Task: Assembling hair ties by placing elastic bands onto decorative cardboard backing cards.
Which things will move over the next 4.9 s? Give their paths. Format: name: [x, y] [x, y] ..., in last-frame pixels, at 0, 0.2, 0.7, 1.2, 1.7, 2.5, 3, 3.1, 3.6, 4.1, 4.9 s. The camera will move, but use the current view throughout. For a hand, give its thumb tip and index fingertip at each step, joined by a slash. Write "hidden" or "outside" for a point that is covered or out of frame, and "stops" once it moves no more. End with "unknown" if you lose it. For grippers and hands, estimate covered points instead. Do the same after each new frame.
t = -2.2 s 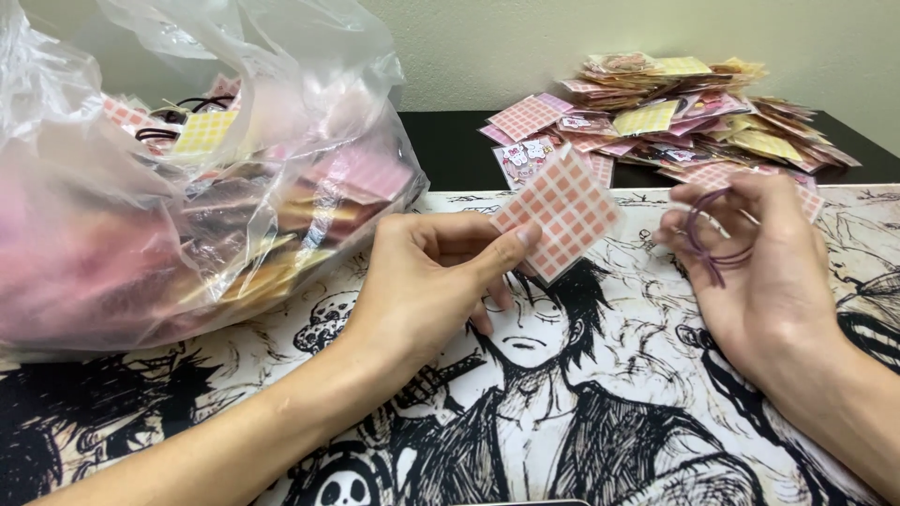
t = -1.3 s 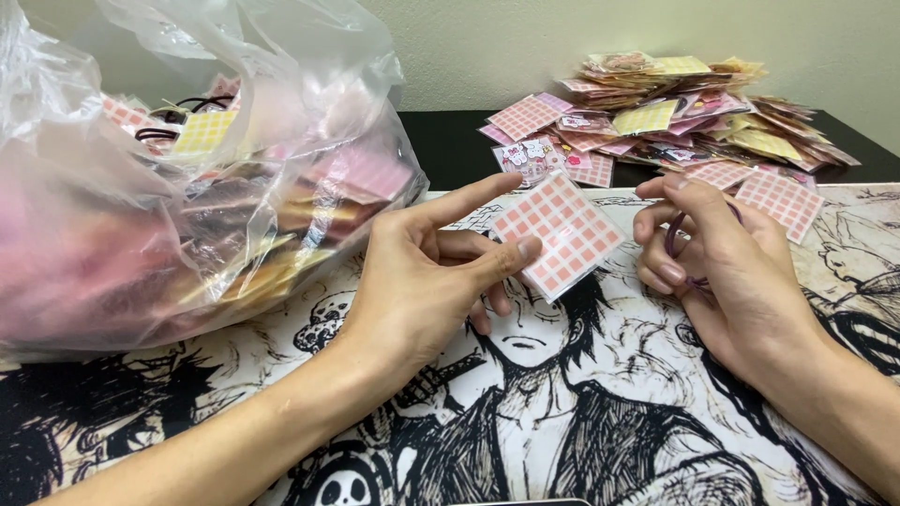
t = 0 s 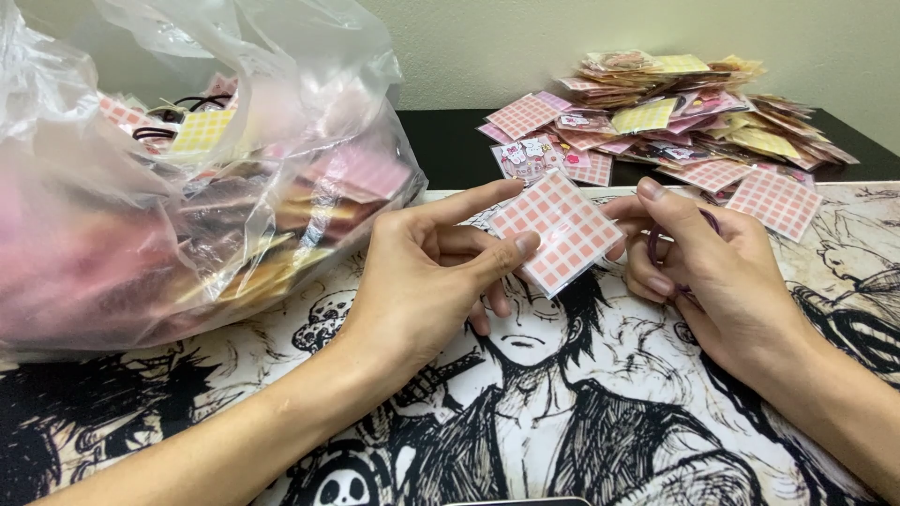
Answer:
pink checkered card packet: [555, 232] [556, 232] [555, 232] [542, 220] [503, 196] [511, 201] [513, 203] [514, 203] [562, 235] [585, 256] [575, 279]
purple hair ties: [678, 245] [678, 245] [679, 245] [680, 243] [566, 442] [569, 445] [563, 434] [567, 383] [692, 293] [671, 320] hidden
left hand: [538, 249]/[528, 179] [538, 249]/[528, 178] [538, 248]/[531, 177] [520, 239]/[502, 171] [491, 212]/[459, 158] [496, 212]/[470, 162] [497, 215]/[468, 164] [498, 215]/[473, 163] [535, 253]/[525, 173] [567, 270]/[567, 202] [575, 271]/[571, 208]
right hand: [642, 184]/[600, 214] [642, 185]/[600, 213] [643, 186]/[601, 213] [642, 185]/[596, 203] [502, 427]/[441, 295] [513, 501]/[430, 331] [507, 480]/[434, 346] [530, 409]/[474, 308] [670, 196]/[630, 192] [621, 218]/[577, 233] [612, 254]/[586, 243]

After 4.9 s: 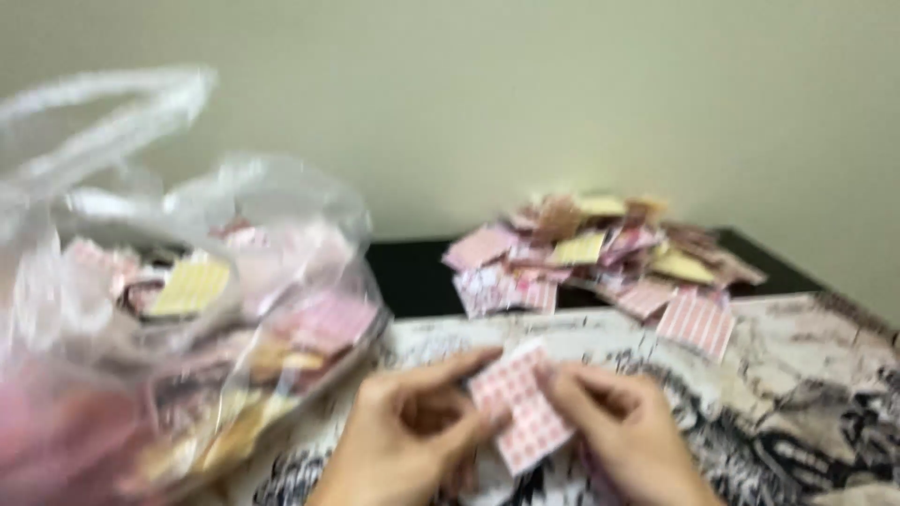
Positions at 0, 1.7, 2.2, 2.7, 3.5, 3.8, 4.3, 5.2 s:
pink checkered card packet: [522, 408] hidden hidden [124, 268] stops
pink checkered card packet: [695, 322] [695, 322] [695, 322] [669, 365] [458, 419] [471, 426] [473, 425] [473, 406]
right hand: [549, 385]/[529, 372] [140, 257]/[138, 233] [123, 276]/[92, 248] [668, 382]/[678, 350] outside outside outside outside

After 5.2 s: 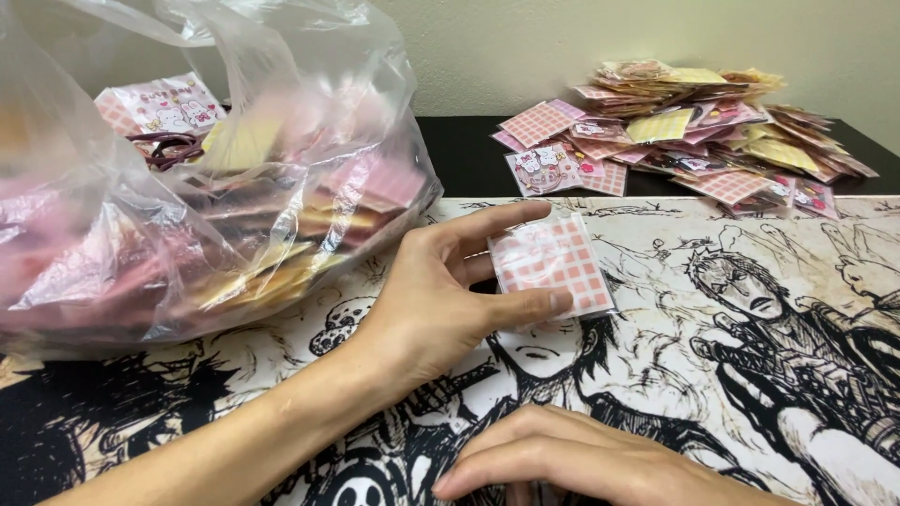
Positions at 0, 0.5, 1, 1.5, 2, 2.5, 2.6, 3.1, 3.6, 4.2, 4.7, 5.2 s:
pink checkered card packet: [551, 270] [550, 274] [550, 276] [548, 281] [543, 289] [561, 307] [556, 313] [585, 310] [592, 303] [599, 291] [601, 284] [587, 295]
left hand: [563, 309]/[550, 207] [565, 316]/[551, 208] [563, 325]/[548, 205] [562, 319]/[554, 208] [556, 303]/[557, 216] [588, 308]/[600, 296] [594, 305]/[602, 311] [585, 335]/[593, 356] [591, 312]/[600, 308] [583, 315]/[595, 268] [575, 305]/[585, 259] [578, 302]/[571, 230]
right hand: outside/[438, 497] outside/[440, 490] outside/[444, 486] outside/[443, 486] [546, 466]/[485, 434] [606, 321]/[603, 278] [597, 335]/[588, 280] [618, 301]/[612, 289] [639, 278]/[629, 258] [668, 266]/[626, 249] [747, 211]/[723, 224] [666, 282]/[634, 270]

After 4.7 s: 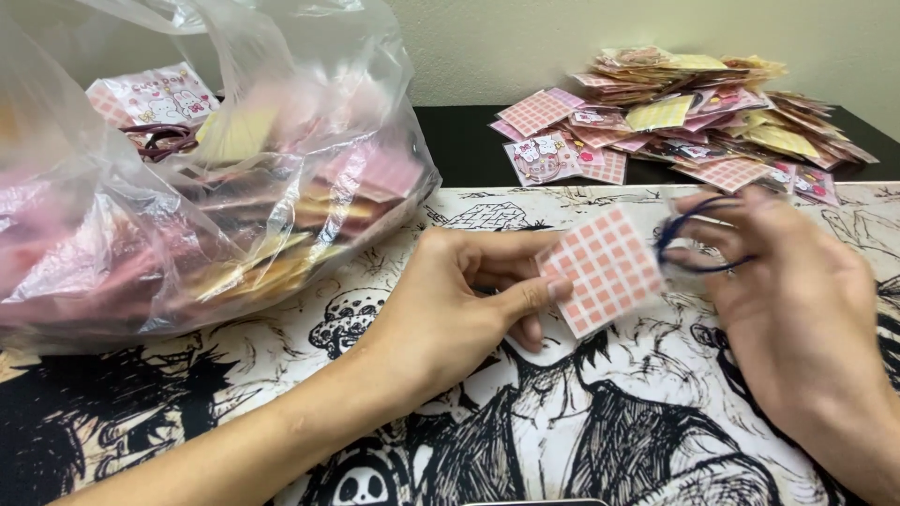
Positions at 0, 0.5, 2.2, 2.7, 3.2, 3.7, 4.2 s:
pink checkered card packet: [602, 270] [583, 286] [157, 115] [174, 137] [187, 157] stops
navy hair ties: [703, 236] hidden [161, 34] [155, 95] [151, 138] stops
cartoon card packet with checkered back: [541, 157] [541, 157] [541, 157] [541, 157] [541, 157] [541, 157] [563, 174]
left hand: [576, 291]/[585, 245] [579, 288]/[571, 217] unknown
right hand: [748, 194]/[724, 208] [666, 268]/[634, 257] [92, 25]/[119, 46] [151, 122]/[144, 72] [305, 68]/[268, 30] [573, 390]/[499, 353] outside/[409, 488]

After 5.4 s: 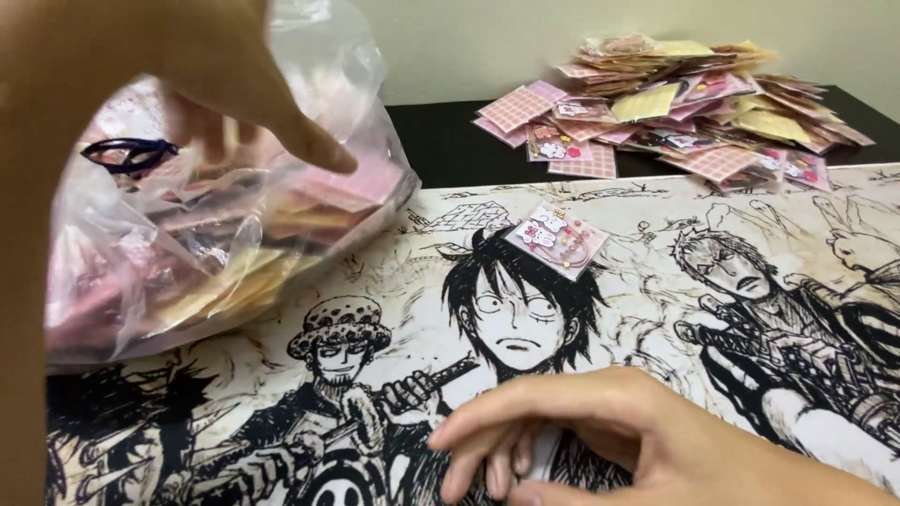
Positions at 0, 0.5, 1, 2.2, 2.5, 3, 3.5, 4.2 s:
cartoon card packet with checkered back: [557, 240] [557, 240] [557, 240] [536, 268] [545, 260] [553, 270] [607, 213] [561, 236]
clear plastic bag of packets: [211, 204] [200, 204] [169, 203] stops
right hand: [494, 487]/[423, 450] [502, 505]/[413, 469] outside/[418, 478] [570, 269]/[555, 205] [587, 247]/[577, 205] [579, 251]/[568, 215] [647, 211]/[637, 186] [579, 252]/[574, 200]

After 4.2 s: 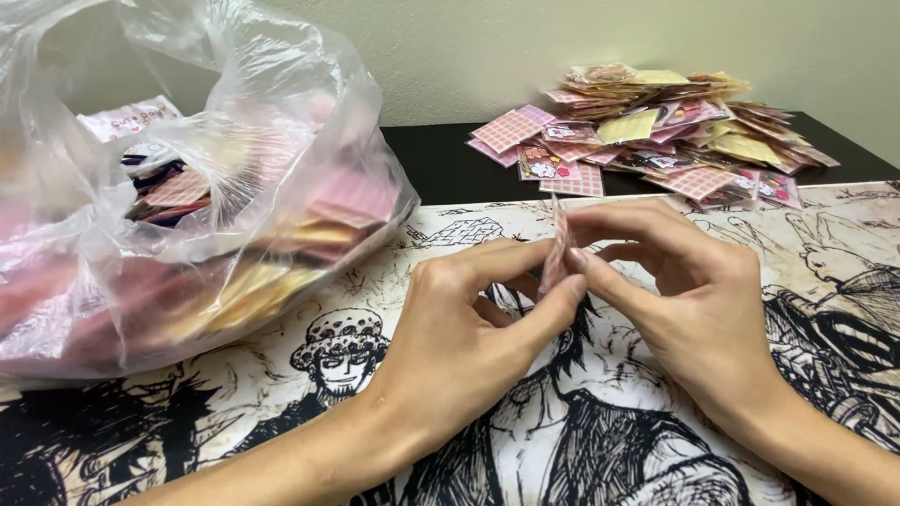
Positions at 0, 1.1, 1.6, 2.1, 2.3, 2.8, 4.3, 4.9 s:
cartoon card packet with checkered back: [558, 250] [561, 259] [571, 255] [577, 238] [570, 236] [555, 229] [559, 239] [563, 247]
left hand: [577, 286]/[592, 252] [567, 294]/[592, 280] [569, 281]/[591, 252] [569, 282]/[586, 230] [556, 266]/[566, 217] [529, 236]/[541, 230] [547, 268]/[514, 204] [557, 274]/[514, 199]
right hand: [576, 265]/[569, 217] [575, 268]/[570, 226] [609, 249]/[641, 242] [622, 221]/[596, 205] [623, 218]/[587, 221] [624, 216]/[601, 218] [641, 205]/[613, 186] [633, 209]/[581, 203]

